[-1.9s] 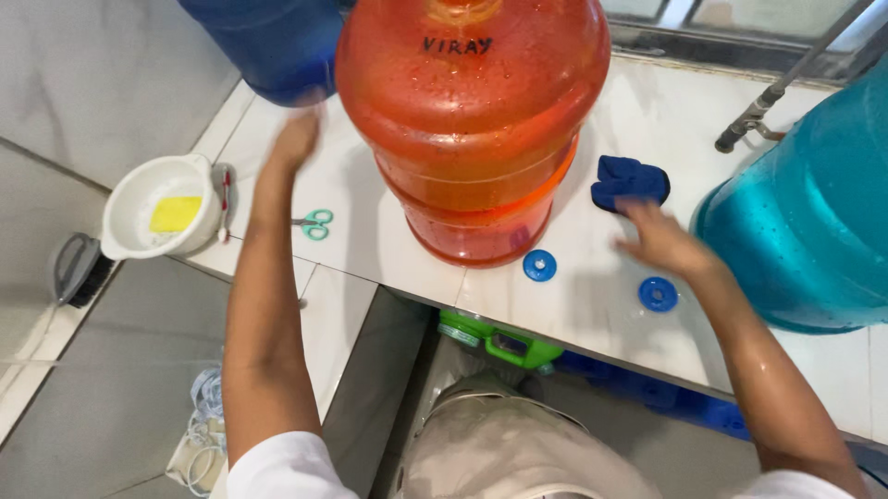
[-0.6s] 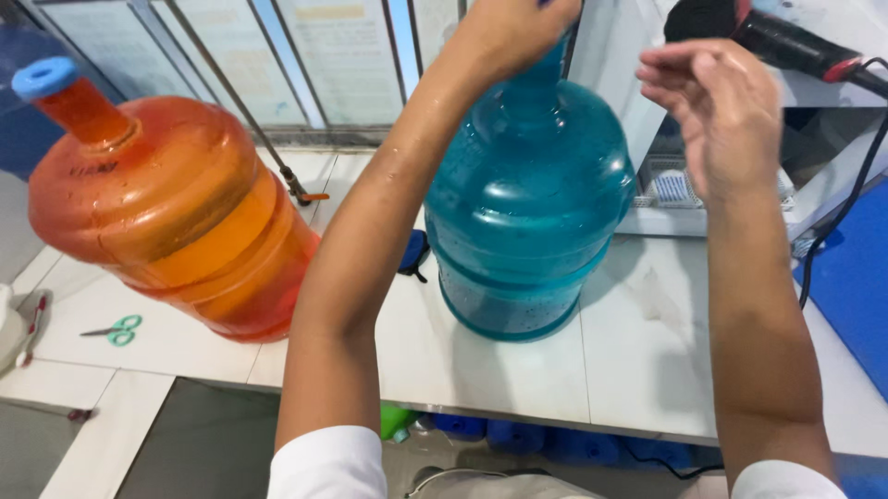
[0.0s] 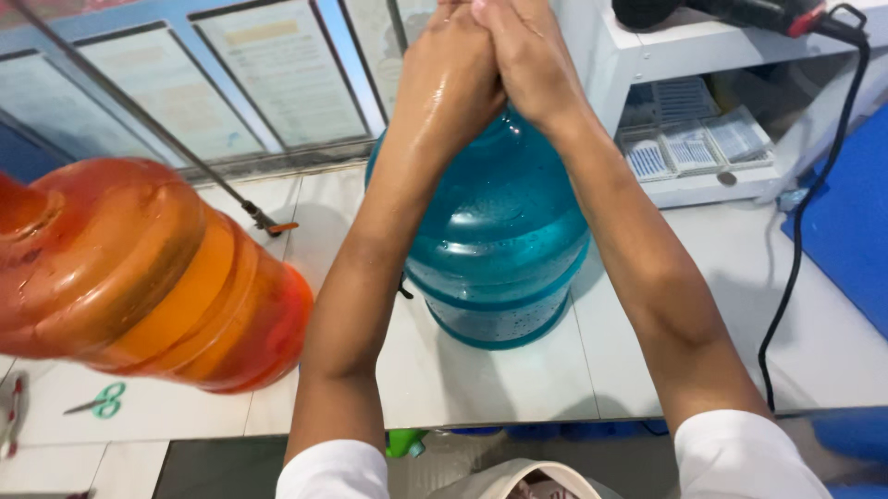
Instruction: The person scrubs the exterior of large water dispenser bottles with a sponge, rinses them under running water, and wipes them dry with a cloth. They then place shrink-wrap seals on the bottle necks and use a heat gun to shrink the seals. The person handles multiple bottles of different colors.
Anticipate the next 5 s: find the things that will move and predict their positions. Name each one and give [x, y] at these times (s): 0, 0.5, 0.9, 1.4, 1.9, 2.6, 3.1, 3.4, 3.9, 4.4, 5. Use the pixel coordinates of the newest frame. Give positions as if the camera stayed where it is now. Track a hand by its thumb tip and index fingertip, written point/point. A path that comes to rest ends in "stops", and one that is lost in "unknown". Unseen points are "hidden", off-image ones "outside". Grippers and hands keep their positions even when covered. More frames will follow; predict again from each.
red and black heat gun: [715, 10] [715, 10] [715, 10] [715, 10] [715, 10] outside outside outside outside [750, 2] [751, 2]
printed shrink-wrap seal: hidden hidden hidden hidden [621, 152] [392, 49] [385, 30] [398, 40] [422, 40] [423, 52] [419, 48]
left hand: [508, 50]/[502, 23] [489, 26]/outside [639, 246]/[637, 217] [613, 260]/[607, 250] [611, 157]/[613, 170] [361, 29]/[363, 28] outside/[363, 4] [412, 3]/[405, 12] [452, 42]/[409, 20] [468, 41]/[397, 32] [456, 54]/[387, 36]
right hand: [487, 3]/[473, 9] [685, 111]/[678, 106] [644, 109]/[654, 98] [643, 107]/[648, 99] [653, 149]/[647, 145] [644, 12]/outside [643, 14]/outside outside [762, 4]/[693, 7] [776, 27]/[731, 42] [790, 47]/[728, 57]

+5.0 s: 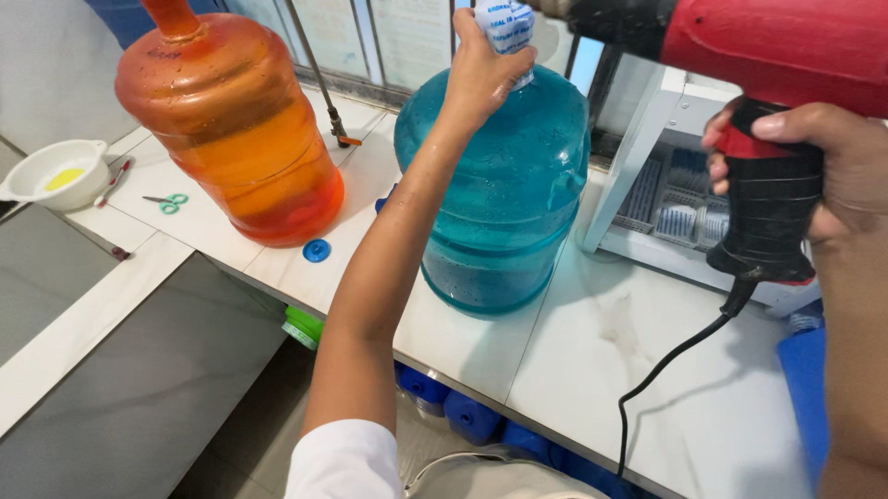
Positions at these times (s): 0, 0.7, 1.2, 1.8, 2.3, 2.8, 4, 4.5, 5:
red and black heat gun: [763, 83] [765, 68] [743, 101] [707, 152] [718, 142] [700, 155] [687, 175] [697, 163] [838, 130]
printed shrink-wrap seal: [506, 33] [505, 36] [503, 36] [500, 37] [497, 39] [495, 50] stops
left hand: [531, 49]/[483, 14] [519, 64]/[497, 7] [503, 76]/[486, 6] [499, 82]/[476, 39] [484, 79]/[468, 32] [447, 3]/[447, 1] outside [536, 7]/outside [573, 71]/[569, 35]
right hand: [773, 132]/[731, 126] [768, 107]/[727, 78] [750, 142]/[705, 137] [701, 192]/[667, 184] [703, 194]/[669, 171] [693, 200]/[664, 177] [681, 219]/[652, 202] [697, 205]/[662, 194] [819, 135]/[808, 119]

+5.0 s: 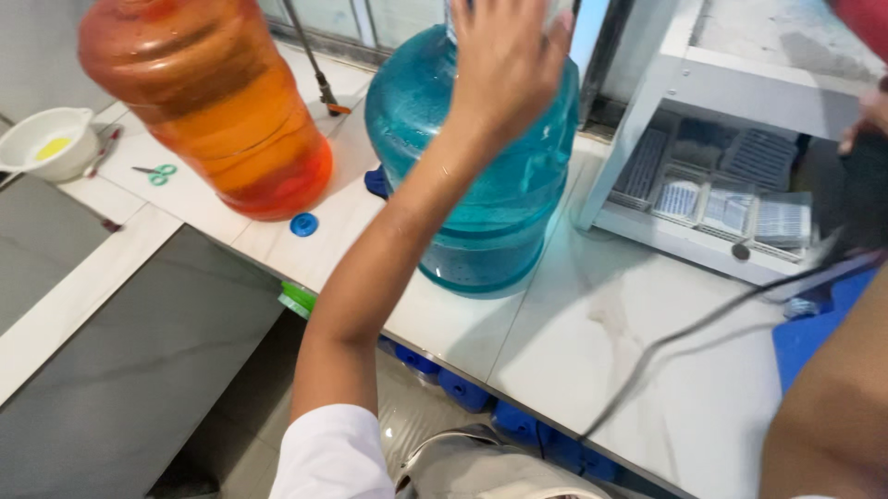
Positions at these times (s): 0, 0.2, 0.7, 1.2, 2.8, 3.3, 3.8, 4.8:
red and black heat gun: [863, 97] [809, 38] [806, 58] [806, 58] hidden [452, 78] [358, 32] outside
left hand: [558, 29]/outside [652, 193]/[679, 153] [629, 242]/[635, 229] [614, 236]/[621, 230] unknown
right hand: [835, 105]/[827, 85] [780, 68]/[824, 32] [730, 169]/[744, 157] [735, 156]/[755, 130] unknown

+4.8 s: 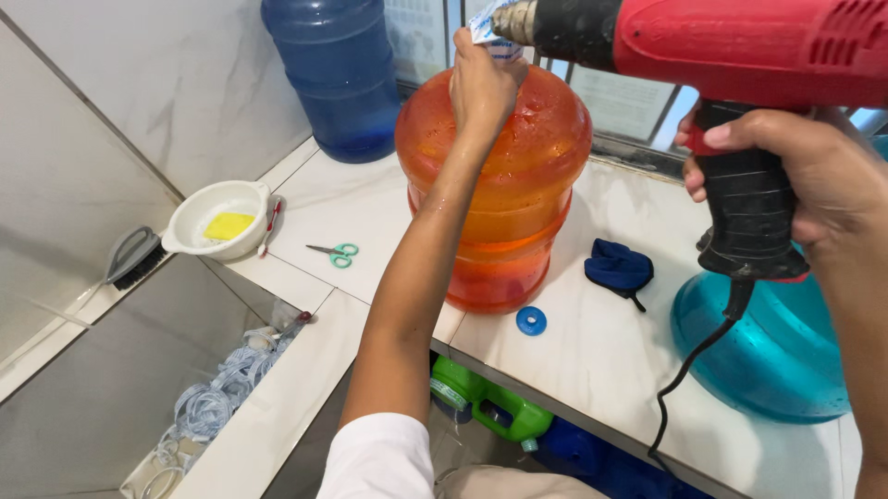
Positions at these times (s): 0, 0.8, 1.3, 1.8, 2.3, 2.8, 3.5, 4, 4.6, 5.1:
orange water bottle: [495, 187] [495, 187] [495, 187] [495, 187] [495, 187] [495, 187] [495, 187] [495, 187] [495, 187] [480, 168]
red and black heat gun: [742, 76] [753, 80] [714, 134] [718, 122] [717, 117] [704, 151] outside outside hidden hidden
printed shrink-wrap seal: [494, 30] [495, 46] stops
left hand: [522, 59]/[472, 31] [507, 82]/[506, 44] [491, 87]/[473, 38] [454, 35]/[483, 43] outside outside/[489, 12] [543, 36]/outside [692, 131]/[702, 107] [507, 239]/[443, 223] [501, 275]/[421, 245]
right hand: [721, 142]/[700, 125] [748, 126]/[721, 100] [697, 179]/[667, 174] [698, 181]/[668, 175] [693, 176]/[660, 173] [681, 206]/[654, 189] outside outside [664, 337]/[648, 282] [514, 286]/[535, 227]

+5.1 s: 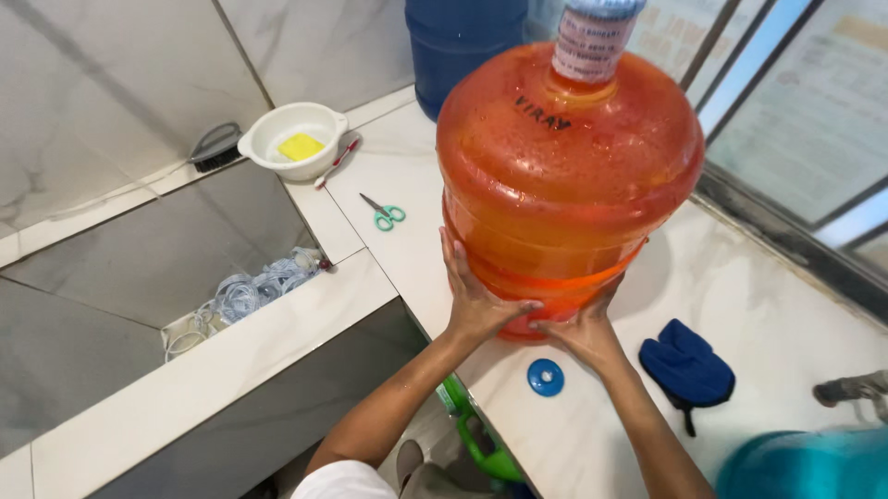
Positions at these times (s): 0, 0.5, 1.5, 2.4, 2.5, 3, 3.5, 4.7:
orange water bottle: [562, 180] [451, 93] hidden hidden hidden hidden [387, 99] [387, 99]
purple water bottle: hidden hidden outside outside outside outside outside [531, 203]
left hand: [538, 311]/[455, 243] [448, 197]/[376, 138] [214, 416]/[195, 392] outside outside outside outside [600, 24]/outside
right hand: [551, 328]/[611, 269] [452, 221]/[530, 169] [226, 370]/[215, 337] outside outside outside [137, 460]/[129, 434] [645, 216]/[630, 218]

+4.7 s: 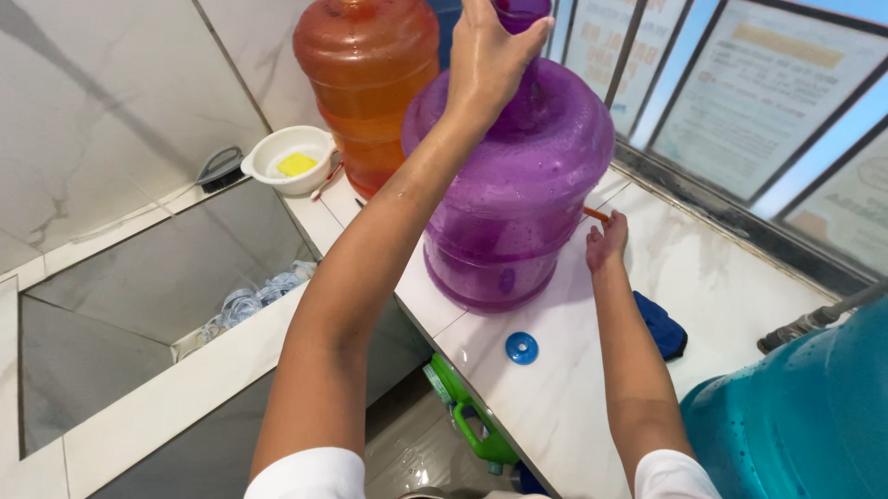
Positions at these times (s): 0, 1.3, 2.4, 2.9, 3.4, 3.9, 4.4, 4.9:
purple water bottle: [506, 180] [521, 191] hidden hidden hidden hidden hidden hidden
left hand: [551, 14]/outside [412, 130]/[368, 98] outside unknown
right hand: [621, 198]/[610, 204] [702, 195]/[700, 166] unknown

